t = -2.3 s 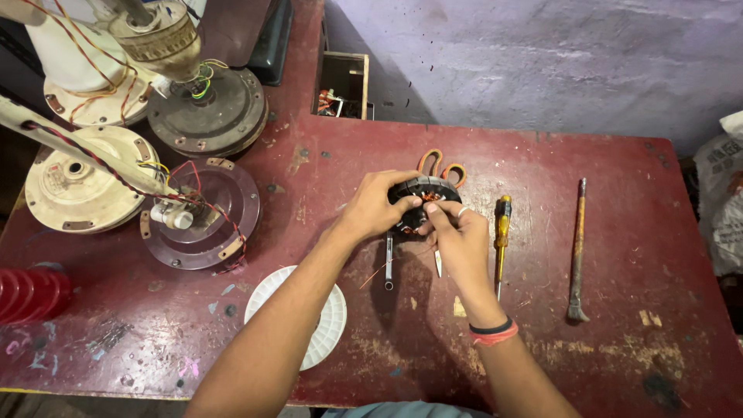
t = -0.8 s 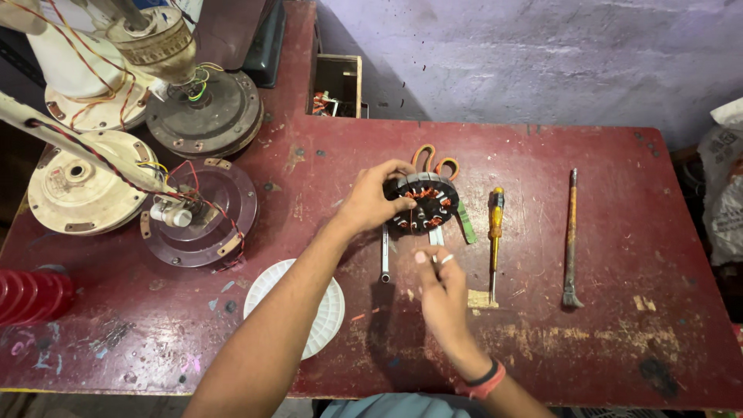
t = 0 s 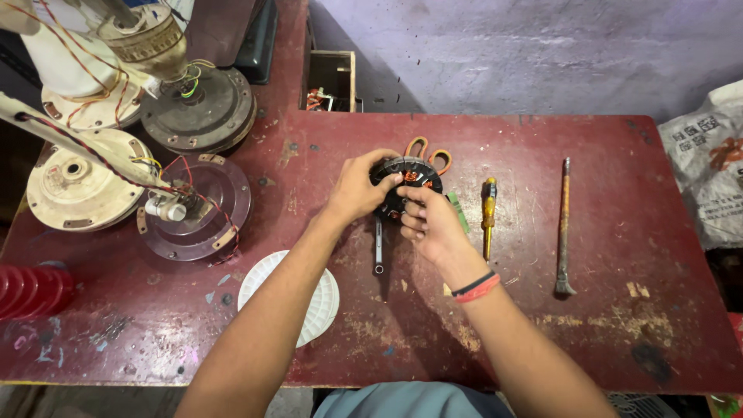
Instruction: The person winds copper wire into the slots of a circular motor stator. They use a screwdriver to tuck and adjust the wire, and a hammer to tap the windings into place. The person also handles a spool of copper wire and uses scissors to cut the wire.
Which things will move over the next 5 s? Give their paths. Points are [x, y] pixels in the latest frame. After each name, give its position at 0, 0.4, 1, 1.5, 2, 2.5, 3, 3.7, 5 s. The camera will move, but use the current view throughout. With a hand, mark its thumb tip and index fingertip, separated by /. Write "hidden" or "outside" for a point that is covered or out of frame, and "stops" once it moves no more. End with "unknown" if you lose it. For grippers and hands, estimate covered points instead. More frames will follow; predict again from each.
black motor stator with copper windings: [407, 186] [407, 190] [406, 191] [406, 190] [407, 190] [409, 183] [392, 194] [388, 193] [409, 189]
thin copper wire strand: [402, 189] [408, 225] [409, 227] [404, 238] [396, 242] [399, 189] [396, 215] [393, 216] [399, 200]
right hand: [410, 193]/[402, 193] [412, 246]/[407, 251] [410, 237]/[383, 247] [411, 248]/[396, 256] [404, 260]/[385, 269] [400, 195]/[398, 187] [397, 161]/[397, 151] [393, 158]/[392, 159] [405, 207]/[399, 203]

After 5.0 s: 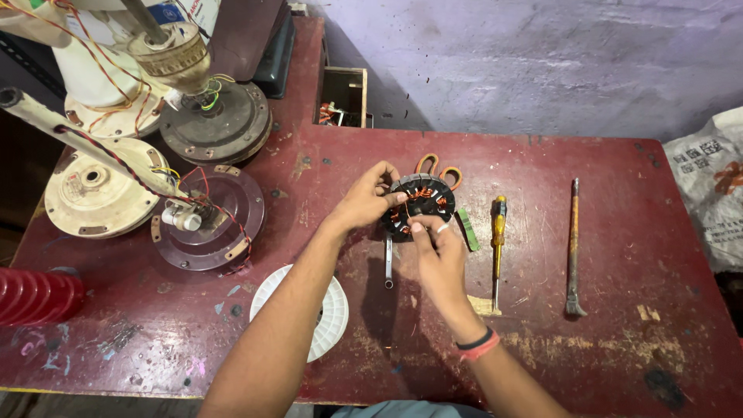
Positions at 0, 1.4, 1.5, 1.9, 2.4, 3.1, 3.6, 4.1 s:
thin copper wire strand: [410, 216] [414, 259] [413, 259] [412, 256] [417, 248] [409, 231] [404, 258] [409, 237]
right hand: [415, 224]/[409, 219] [423, 321]/[414, 327] [423, 334]/[411, 339] [426, 339]/[401, 327] [444, 261]/[420, 267] [417, 243]/[408, 244] [413, 324]/[401, 317] [409, 248]/[410, 256]

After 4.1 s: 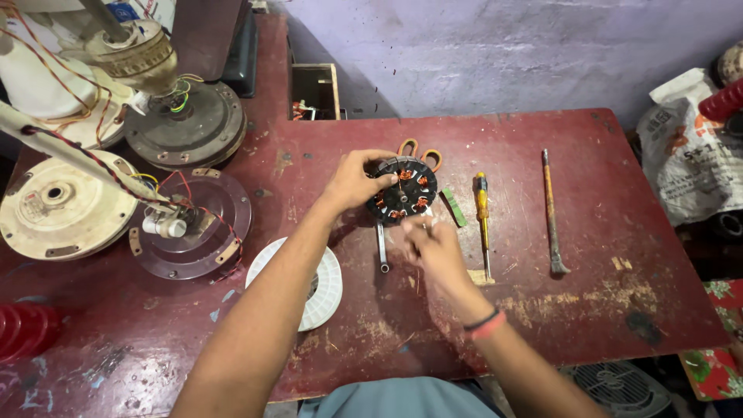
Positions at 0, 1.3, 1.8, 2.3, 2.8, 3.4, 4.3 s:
black motor stator with copper windings: [402, 190] [400, 183] [386, 195] [397, 186] [407, 186] [404, 182] [402, 188]
thin copper wire strand: [403, 215] [389, 181] [374, 178] [359, 174] [370, 212] [385, 188] [374, 227]
right hand: [405, 225]/[405, 233] [402, 186]/[400, 184] [389, 164]/[385, 157] [393, 175]/[390, 169] [411, 249]/[406, 245] [408, 181]/[400, 187] [421, 317]/[411, 320]

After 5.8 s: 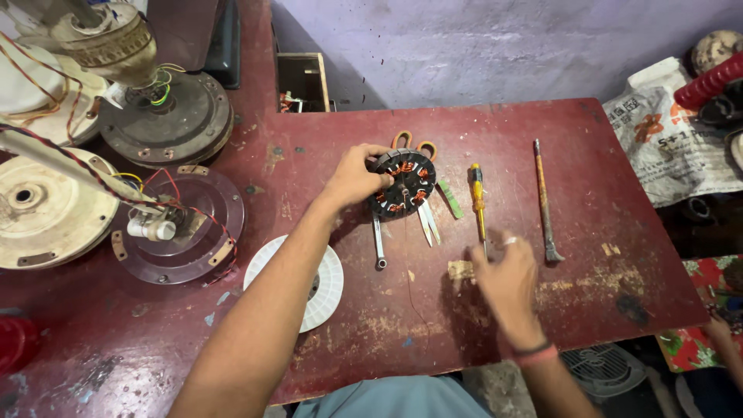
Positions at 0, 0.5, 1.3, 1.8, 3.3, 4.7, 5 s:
yellow-handled screwdriver: [478, 206] [470, 175] [424, 112] [456, 178] [463, 184] [460, 186] [458, 189]
thin copper wire strand: [409, 279] [409, 279] [409, 279] [409, 279] [409, 279] [447, 276] [419, 187]
left hand: [390, 181]/[393, 156] [390, 179]/[394, 153] [392, 178]/[394, 153] [388, 179]/[388, 160] [393, 177]/[383, 156] [375, 148]/[372, 153] [378, 184]/[377, 182]
right hand: [479, 246]/[491, 231] [469, 215]/[467, 210] [400, 145]/[417, 141] [411, 171]/[412, 169] [469, 211]/[473, 205] [462, 213]/[465, 206] [461, 213]/[465, 207]

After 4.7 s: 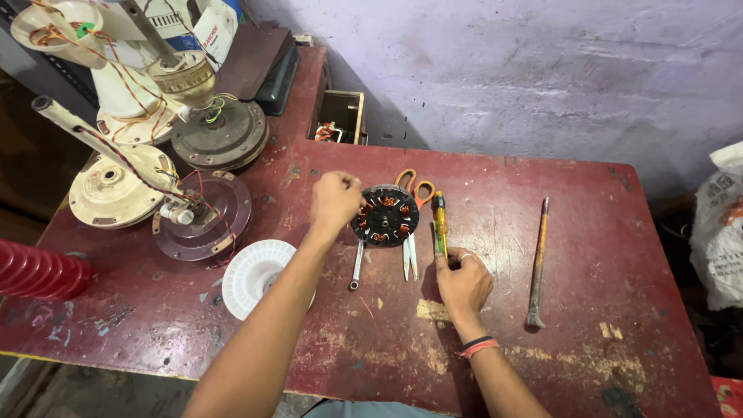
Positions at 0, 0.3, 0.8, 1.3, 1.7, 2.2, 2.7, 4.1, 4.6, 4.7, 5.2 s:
black motor stator with copper windings: [385, 216] [385, 216] [385, 216] [385, 216] [385, 216] [385, 207] [382, 215] [356, 214] stops
white plastic wire spool: [267, 282] [267, 282] [267, 282] [267, 282] [267, 282] [267, 282] [267, 282] [308, 256] [387, 237] [391, 234] [384, 187]
thin copper wire strand: [365, 304] [357, 219] [349, 218] [381, 240] [384, 237] [373, 211] [383, 228] hidden hidden hidden hidden
left hand: [358, 181]/[359, 185] [350, 212]/[354, 211] [337, 217]/[341, 217] [369, 280]/[373, 278] [339, 219]/[341, 197] [374, 205]/[380, 184] [376, 205]/[377, 187] [292, 257]/[272, 216] [348, 226]/[358, 175] [353, 222]/[363, 170] [354, 187]/[335, 135]
right hand: [442, 257]/[449, 251] [441, 256]/[448, 252] [442, 257]/[449, 252] [441, 256]/[449, 251] [447, 246]/[455, 240] [378, 206]/[377, 214] [392, 240]/[382, 254] [346, 297]/[351, 271] [450, 197]/[400, 196] [459, 195]/[406, 195] [432, 220]/[370, 219]

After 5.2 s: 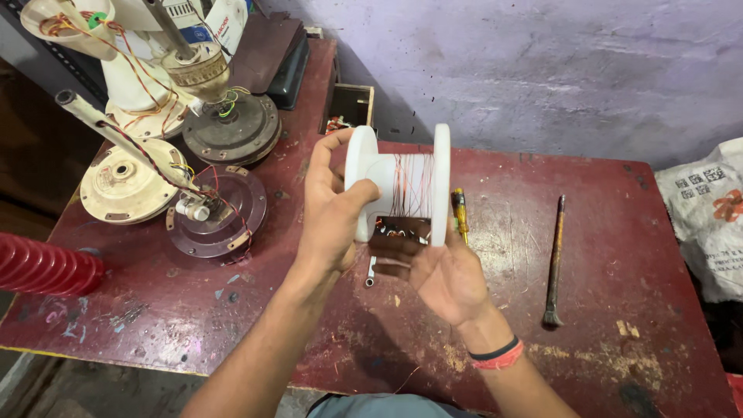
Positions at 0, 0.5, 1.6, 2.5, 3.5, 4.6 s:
black motor stator with copper windings: [401, 229] [401, 229] [401, 229] [401, 229] [401, 229] [374, 178]
white plastic wire spool: [399, 185] [379, 159] [451, 200] [445, 96] [324, 168] [301, 254]
left hand: [374, 186]/[353, 132] [355, 154]/[322, 117] [448, 208]/[423, 122] [420, 98]/[410, 18] [344, 182]/[355, 131] [388, 201]/[378, 175]
right hand: [452, 219]/[387, 218] [385, 218]/[379, 218] [478, 120]/[481, 111] [402, 180]/[397, 185] [382, 185]/[380, 183] [392, 193]/[394, 187]

